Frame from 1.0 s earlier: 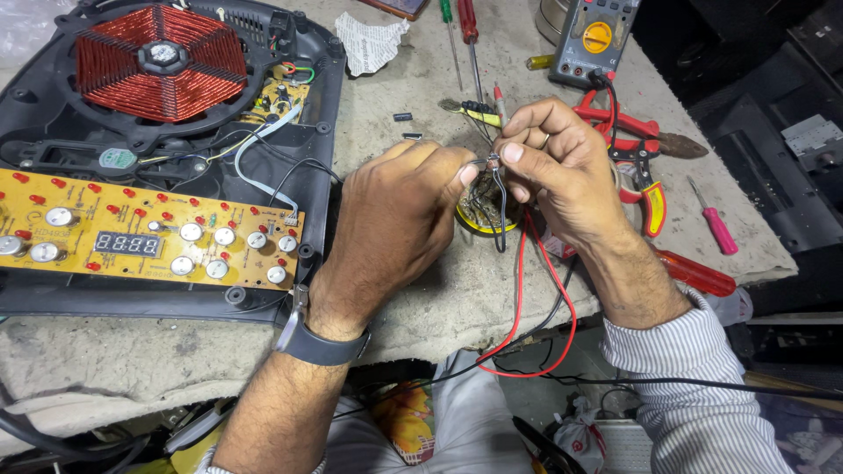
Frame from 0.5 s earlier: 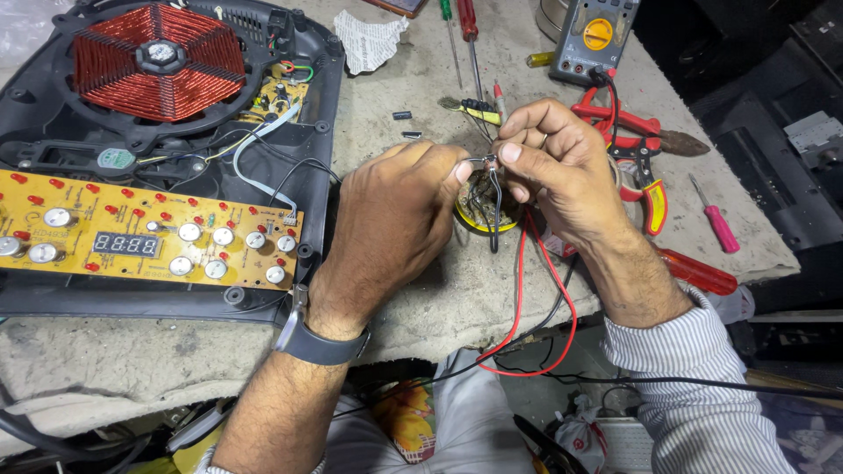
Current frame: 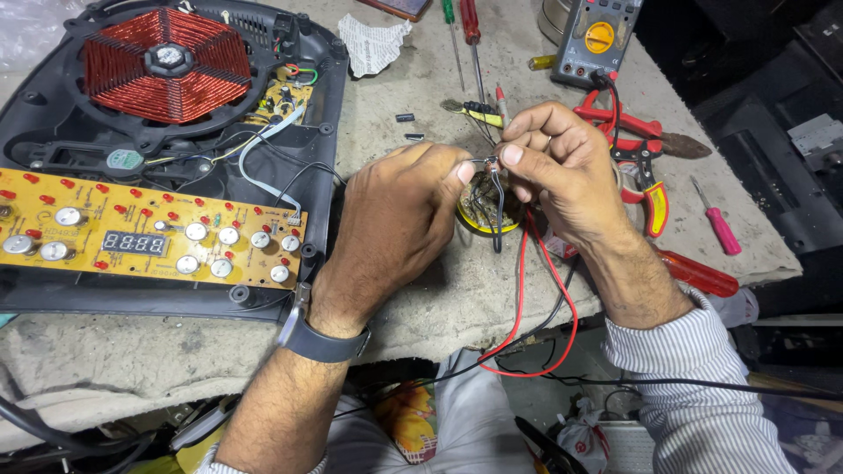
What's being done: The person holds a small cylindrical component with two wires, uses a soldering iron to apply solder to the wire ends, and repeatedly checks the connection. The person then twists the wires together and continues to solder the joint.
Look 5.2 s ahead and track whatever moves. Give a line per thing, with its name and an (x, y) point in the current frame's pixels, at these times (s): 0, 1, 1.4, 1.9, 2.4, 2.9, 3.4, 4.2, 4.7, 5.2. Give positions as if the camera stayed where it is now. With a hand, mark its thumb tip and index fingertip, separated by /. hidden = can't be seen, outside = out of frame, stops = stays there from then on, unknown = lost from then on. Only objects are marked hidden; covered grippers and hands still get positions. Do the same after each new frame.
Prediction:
black wired earphones: (489, 163) (454, 128) (485, 84) (475, 111) (436, 241) (444, 302) (477, 314) (470, 328) (443, 311) (396, 345)
left hand: (469, 167)/(465, 165) (436, 129)/(435, 106) (508, 210)/(499, 195) (511, 222)/(490, 178) (437, 273)/(462, 257) (447, 317)/(447, 290) (471, 350)/(461, 301) (371, 317)/(371, 289) (437, 330)/(422, 303) (390, 353)/(368, 341)
right hand: (511, 150)/(513, 135) (468, 148)/(507, 124) (472, 29)/(483, 39) (524, 20)/(521, 35) (473, 291)/(473, 282) (486, 319)/(508, 276) (480, 327)/(491, 293) (586, 325)/(587, 296) (468, 335)/(478, 312) (754, 446)/(822, 413)

